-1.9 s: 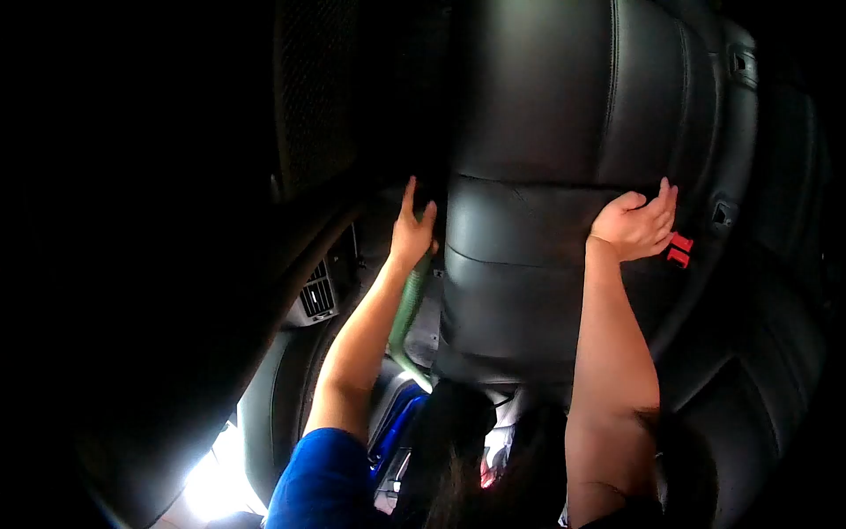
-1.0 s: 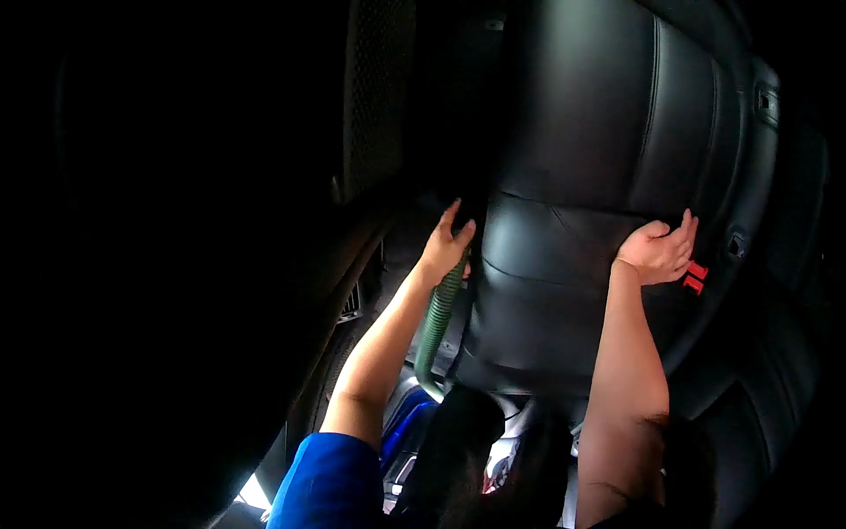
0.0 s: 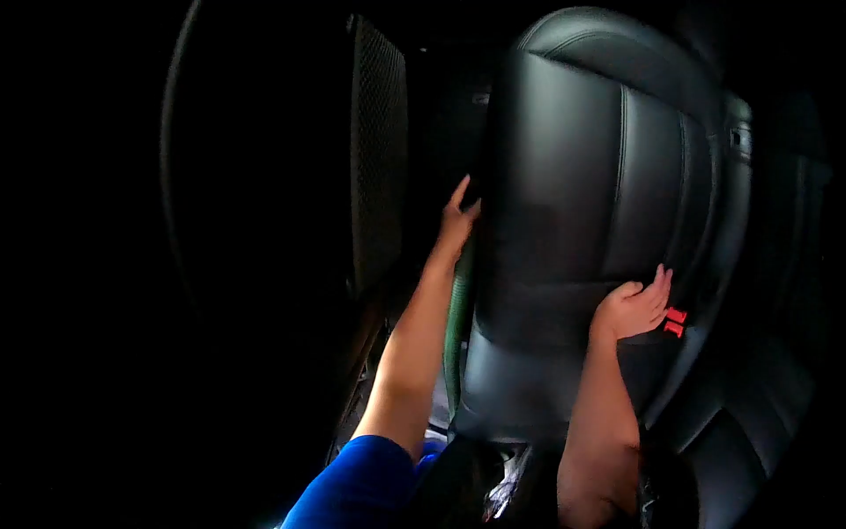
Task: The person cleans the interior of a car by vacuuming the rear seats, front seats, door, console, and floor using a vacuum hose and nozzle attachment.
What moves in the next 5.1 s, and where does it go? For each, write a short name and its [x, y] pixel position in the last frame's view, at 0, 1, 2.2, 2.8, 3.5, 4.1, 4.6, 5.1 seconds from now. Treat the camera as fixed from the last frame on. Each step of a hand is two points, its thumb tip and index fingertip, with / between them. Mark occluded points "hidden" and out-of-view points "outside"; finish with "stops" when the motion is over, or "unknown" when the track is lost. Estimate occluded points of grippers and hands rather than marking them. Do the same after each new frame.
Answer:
green vacuum hose with black nozzle: [465, 258] [460, 310] [438, 421] [450, 425] [449, 435] [557, 476] [501, 507] outside
left hand: [479, 198]/[466, 171] [463, 322]/[452, 291] [458, 442]/[428, 427] [470, 454]/[440, 441] [475, 451]/[443, 445] [543, 491]/[546, 478] [501, 514]/[494, 509] outside
right hand: [645, 280]/[665, 261] [643, 276]/[661, 260] [638, 276]/[659, 262] [575, 428]/[594, 408] [570, 483]/[579, 463] [574, 477]/[579, 460] [576, 473]/[581, 456] [558, 499]/[571, 486]

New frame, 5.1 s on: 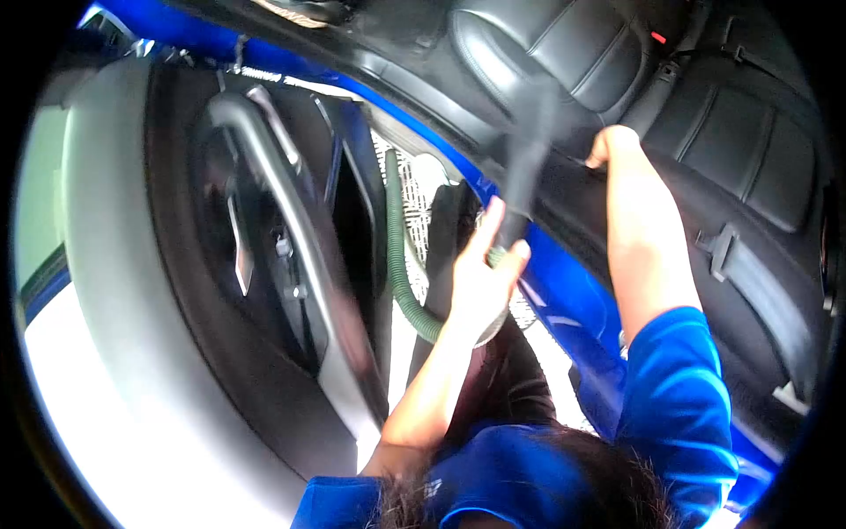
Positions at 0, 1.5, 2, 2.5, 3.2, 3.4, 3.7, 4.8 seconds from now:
green vacuum hose with black nozzle: [520, 198] [389, 232] [399, 231] [469, 454] [420, 451] [409, 454] [373, 461] [150, 251]
blue rear car door: [225, 278] [225, 278] [225, 278] [225, 278] [243, 348] [316, 372] [503, 185] outside
left hand: [525, 246]/[498, 204] [353, 199]/[374, 206] [360, 202]/[374, 200] [478, 461]/[461, 440] [428, 456]/[413, 448] [420, 463]/[403, 454] [386, 470]/[385, 458] [156, 305]/[160, 297]
right hand: [588, 167]/[601, 157] [534, 416]/[532, 403] [521, 396]/[515, 381] outside outside outside outside [149, 260]/[165, 260]

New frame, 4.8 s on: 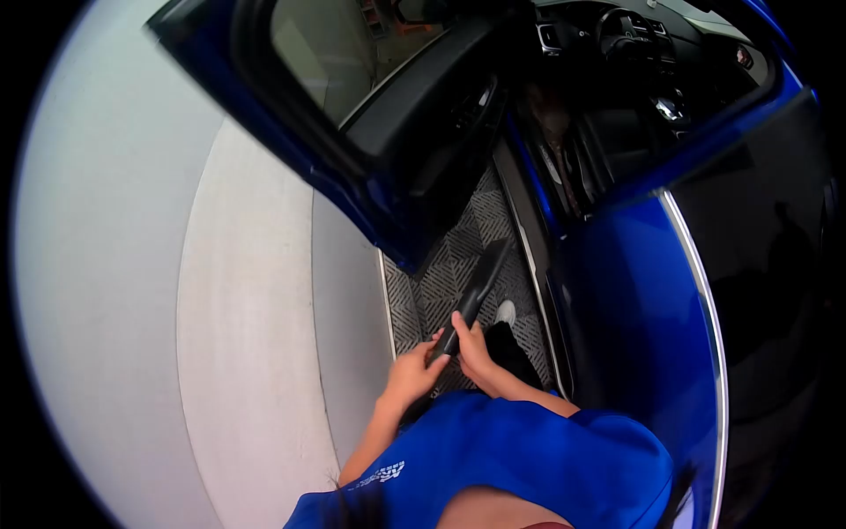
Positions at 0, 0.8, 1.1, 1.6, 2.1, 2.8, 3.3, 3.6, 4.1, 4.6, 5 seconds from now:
green vacuum hose with black nozzle: [468, 304] [448, 147] [489, 147] [476, 142] [479, 133] [523, 122] [570, 149] [618, 114] [656, 141] [640, 168] [647, 177]
blue front car door: [390, 112] [382, 116] [374, 113] [409, 79] [412, 78] [568, 58] stops
left hand: [444, 352]/[433, 340] [239, 144]/[245, 145] [216, 164]/[218, 168] [228, 167]/[218, 174] [285, 202]/[282, 212] [442, 148]/[440, 151] [553, 148]/[559, 144] [614, 120]/[615, 110] [647, 146]/[654, 138] [630, 161]/[639, 167] [636, 175]/[649, 174]
right hand: [457, 308]/[456, 315] [465, 142]/[449, 157] [495, 140]/[482, 147] [483, 132]/[481, 132] [480, 137]/[479, 139] [515, 125]/[524, 129] [610, 135]/[606, 134] [606, 179]/[619, 188] [604, 180]/[617, 191] stops

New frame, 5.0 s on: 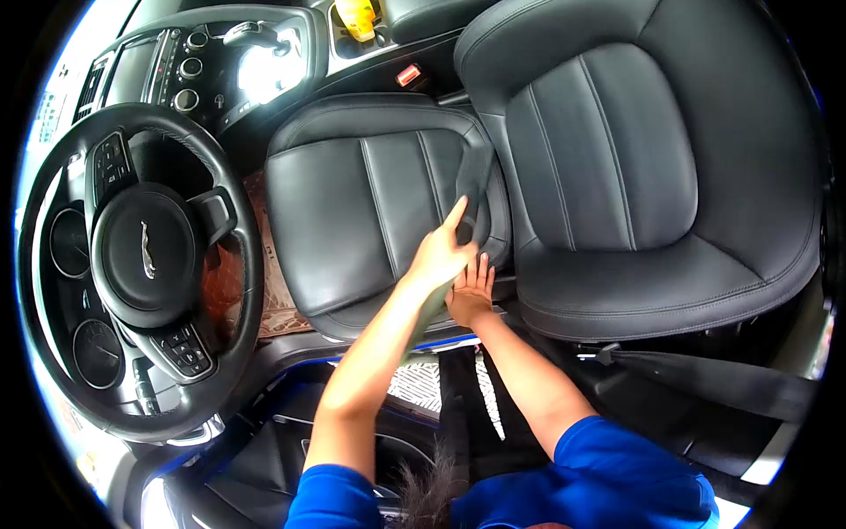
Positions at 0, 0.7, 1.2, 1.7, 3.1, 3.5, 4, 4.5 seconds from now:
green vacuum hose with black nozzle: [468, 205] [471, 179] [471, 290] [461, 282] [336, 354] [455, 329] [439, 324] [442, 304]
left hand: [467, 240]/[456, 192] [454, 196]/[454, 183] [456, 311]/[456, 287] [439, 301]/[446, 268] [356, 375]/[345, 341] [460, 354]/[448, 309] [446, 339]/[432, 303] [453, 307]/[427, 286]
right hand: [445, 286]/[461, 255] [441, 284]/[457, 250] [441, 283]/[459, 250] [440, 281]/[455, 252] [348, 309]/[326, 318] [461, 279]/[447, 291] [438, 275]/[425, 289] [439, 272]/[419, 284]

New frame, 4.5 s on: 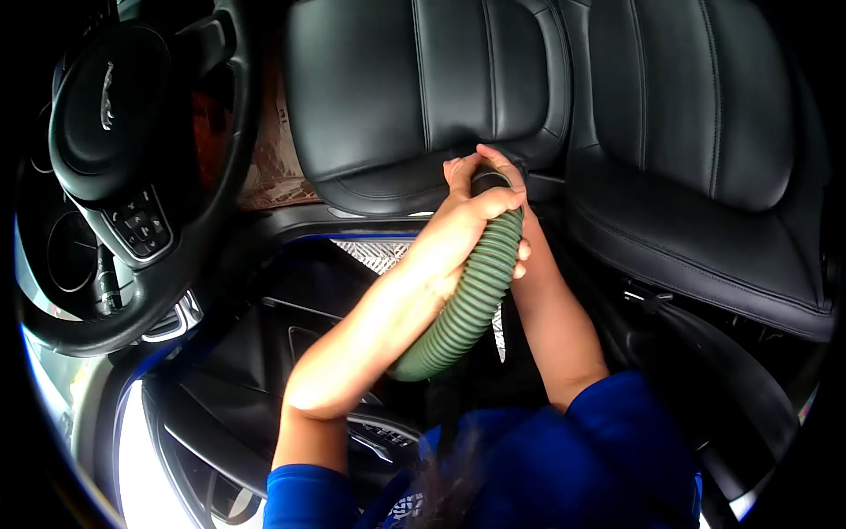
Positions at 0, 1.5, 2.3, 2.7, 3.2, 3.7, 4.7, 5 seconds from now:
green vacuum hose with black nozzle: [492, 185] [447, 217] [425, 200] [276, 156] [302, 143] [305, 201] [285, 221] [317, 186]
left hand: [515, 190]/[475, 160] [462, 262]/[429, 197] [426, 304]/[406, 219] [276, 172]/[274, 169] [303, 137]/[294, 132] [284, 136]/[271, 127] [268, 198]/[274, 194] [322, 196]/[306, 191]
right hand: [496, 144]/[465, 155] [455, 145]/[427, 155] [461, 25]/[424, 43] [439, 65]/[458, 39] [441, 71]/[454, 43] [441, 71]/[451, 42] unknown

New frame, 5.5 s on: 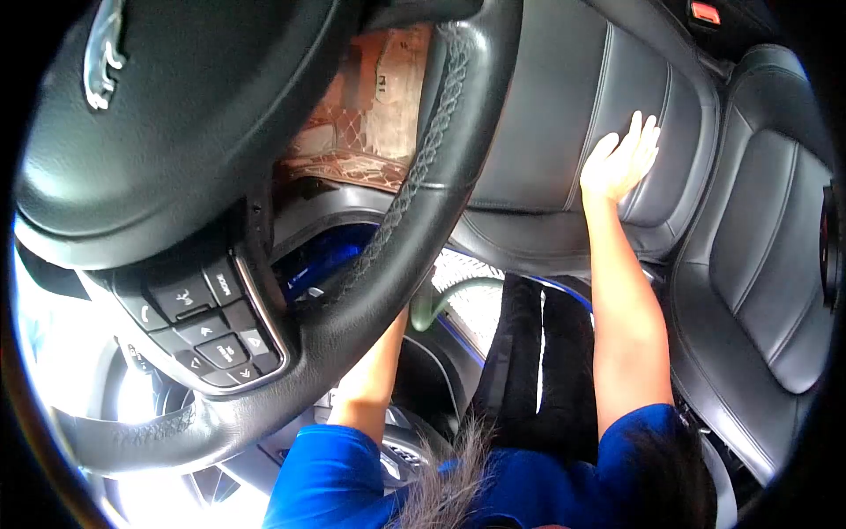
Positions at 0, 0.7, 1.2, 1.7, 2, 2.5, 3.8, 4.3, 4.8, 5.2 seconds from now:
green vacuum hose with black nozzle: [423, 307] [381, 193] [408, 204] [422, 214] [429, 267] [418, 281] [349, 217] [404, 267] [408, 286] [409, 282]
brown quilted floor mat: [377, 106] [377, 106] [377, 106] [377, 106] [377, 106] [377, 106] [357, 150] [370, 149] [366, 186] [381, 198]
left hand: [420, 226]/[401, 203] [386, 203]/[368, 193] [434, 80]/[422, 58] [429, 219]/[414, 195] [438, 295]/[418, 267] [441, 304]/[418, 288] [377, 230]/[357, 215] [385, 231]/[388, 232] [419, 304]/[407, 280] [432, 301]/[409, 281]
right hand: [614, 130]/[639, 107] [613, 130]/[638, 109] [613, 129]/[636, 107] [604, 125]/[639, 109] [581, 174]/[617, 136] [512, 296]/[511, 281] [406, 163]/[414, 157] [408, 162]/[415, 155] [438, 212]/[423, 195] [564, 272]/[570, 248]

